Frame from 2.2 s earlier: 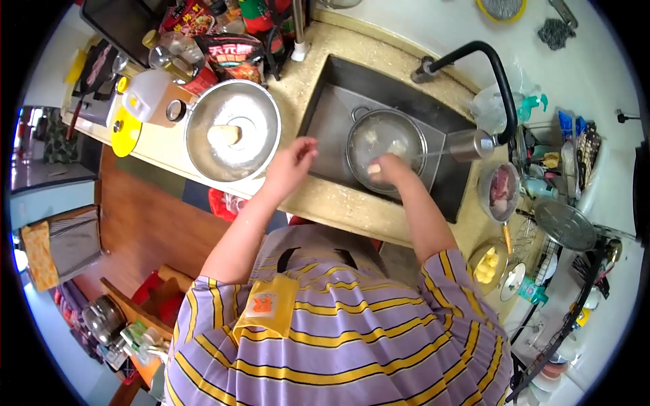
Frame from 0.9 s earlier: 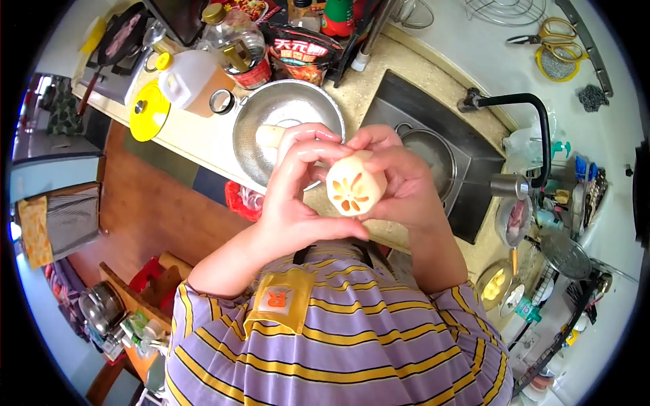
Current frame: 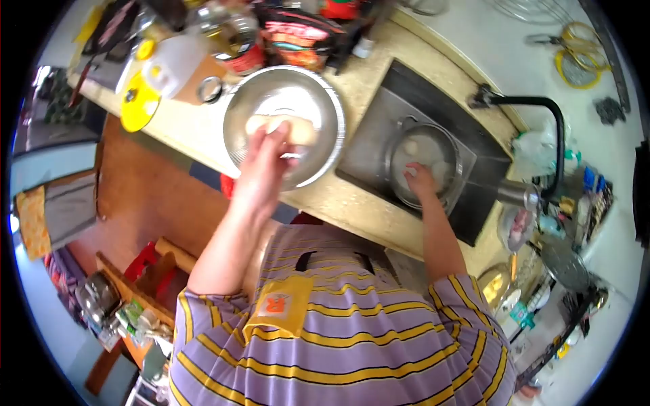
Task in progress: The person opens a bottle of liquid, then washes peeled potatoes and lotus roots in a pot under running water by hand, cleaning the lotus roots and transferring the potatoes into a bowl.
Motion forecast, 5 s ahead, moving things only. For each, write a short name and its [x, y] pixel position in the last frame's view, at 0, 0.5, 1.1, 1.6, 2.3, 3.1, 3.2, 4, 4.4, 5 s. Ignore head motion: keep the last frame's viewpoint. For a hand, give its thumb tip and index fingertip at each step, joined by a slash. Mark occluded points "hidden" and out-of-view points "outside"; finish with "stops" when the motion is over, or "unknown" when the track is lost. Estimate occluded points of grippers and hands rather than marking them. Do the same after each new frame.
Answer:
short peeled lotus root piece: [412, 171] [430, 175] [462, 181] [465, 184] stops
left hand: [276, 123]/[282, 121] [412, 185]/[413, 177] [466, 193]/[468, 172] [464, 192]/[466, 175] [465, 193]/[467, 175] [464, 195]/[467, 179] [464, 195]/[467, 179] [469, 196]/[471, 180] [470, 196]/[469, 178] [474, 196]/[466, 180]
right hand: [405, 173]/[410, 165] [415, 185]/[419, 171] [467, 182]/[465, 173] [466, 192]/[466, 174] [467, 193]/[466, 176] [470, 196]/[468, 181] [470, 196]/[468, 180] [473, 196]/[471, 177] [481, 186]/[470, 181] [476, 189]/[469, 179]

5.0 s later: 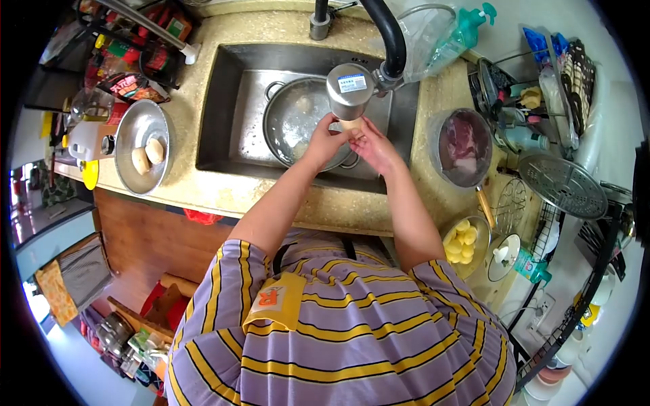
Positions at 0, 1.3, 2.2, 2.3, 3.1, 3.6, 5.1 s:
short peeled lotus root piece: [350, 124] [300, 185] [329, 128] [334, 122] [336, 121] [338, 124] [347, 126]
left hand: [355, 132]/[344, 118] [290, 204]/[281, 161] [331, 140]/[323, 119] [335, 135]/[327, 114] [341, 130]/[329, 111] [340, 133]/[330, 112] [358, 135]/[337, 114]
right hand: [362, 123]/[356, 116] [315, 183]/[298, 134] [340, 134]/[338, 122] [341, 131]/[340, 120] [341, 128]/[340, 115] [342, 132]/[342, 115] [356, 132]/[349, 127]

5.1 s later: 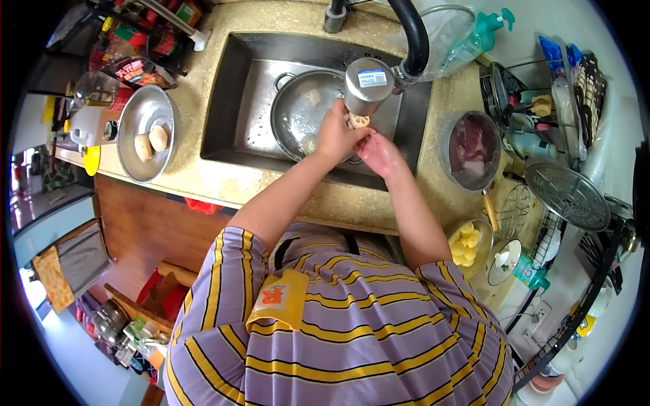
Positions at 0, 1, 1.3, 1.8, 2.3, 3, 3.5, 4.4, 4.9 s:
peeled lotus root piece with slanted end: [143, 147] [143, 147] [143, 147] [143, 147] [143, 147] [137, 145] [152, 140] [71, 197] [66, 205]
short peeled lotus root piece: [357, 121] [354, 121] [354, 118] [353, 124] [277, 122] [230, 133] [178, 139] [75, 189] [66, 193]
left hand: [369, 131]/[348, 109] [365, 133]/[348, 107] [365, 128]/[346, 106] [353, 115]/[343, 113] [243, 112]/[243, 108] [144, 150]/[139, 140] [140, 148]/[138, 131] [36, 215]/[55, 190] [29, 220]/[51, 189]
right hand: [366, 128]/[359, 123] [363, 128]/[355, 119] [363, 124]/[354, 117] [355, 128]/[355, 115] [256, 148]/[251, 104] [217, 120]/[217, 110] [163, 154]/[166, 132] [77, 213]/[58, 181] [69, 221]/[53, 185]

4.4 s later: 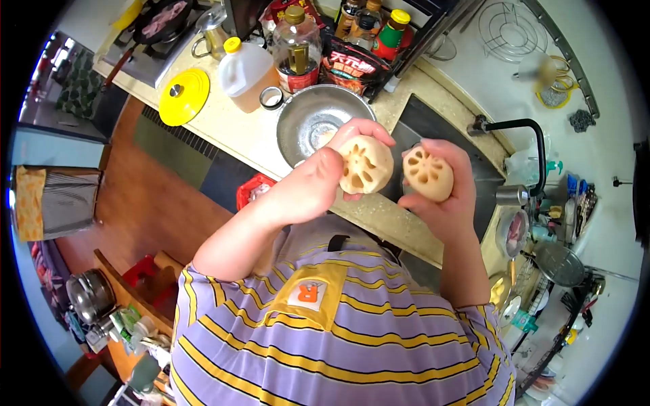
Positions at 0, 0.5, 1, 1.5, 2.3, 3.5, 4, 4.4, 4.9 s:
peeled lotus root piece with slanted end: [364, 164] [358, 169] [322, 168] [318, 178] [320, 195] [333, 192] [333, 205] [353, 224] [356, 230]
short peeled lotus root piece: [428, 174] [425, 174] [362, 131] [330, 115] stops
left hand: [321, 136]/[389, 144] [297, 121]/[381, 135] [264, 104]/[355, 150] [273, 107]/[356, 156] [252, 135]/[354, 174] [273, 143]/[358, 172] [255, 200]/[348, 175] [297, 201]/[376, 192] [303, 195]/[392, 207]
right hand: [394, 195]/[420, 147] [376, 197]/[408, 140] [362, 132]/[366, 107] [348, 172]/[351, 152] [348, 187]/[346, 164] [362, 186]/[377, 161] [420, 165]/[435, 118] [361, 253]/[356, 221] [369, 259]/[365, 239]

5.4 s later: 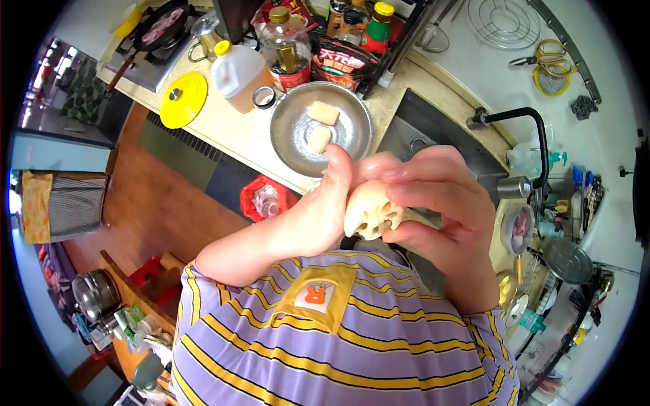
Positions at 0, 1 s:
peeled lotus root piece with slanted end: [373, 209] [491, 219]
left hand: [325, 136]/[410, 192] [480, 245]/[478, 200]
right hand: [387, 227]/[385, 188] [518, 209]/[521, 199]

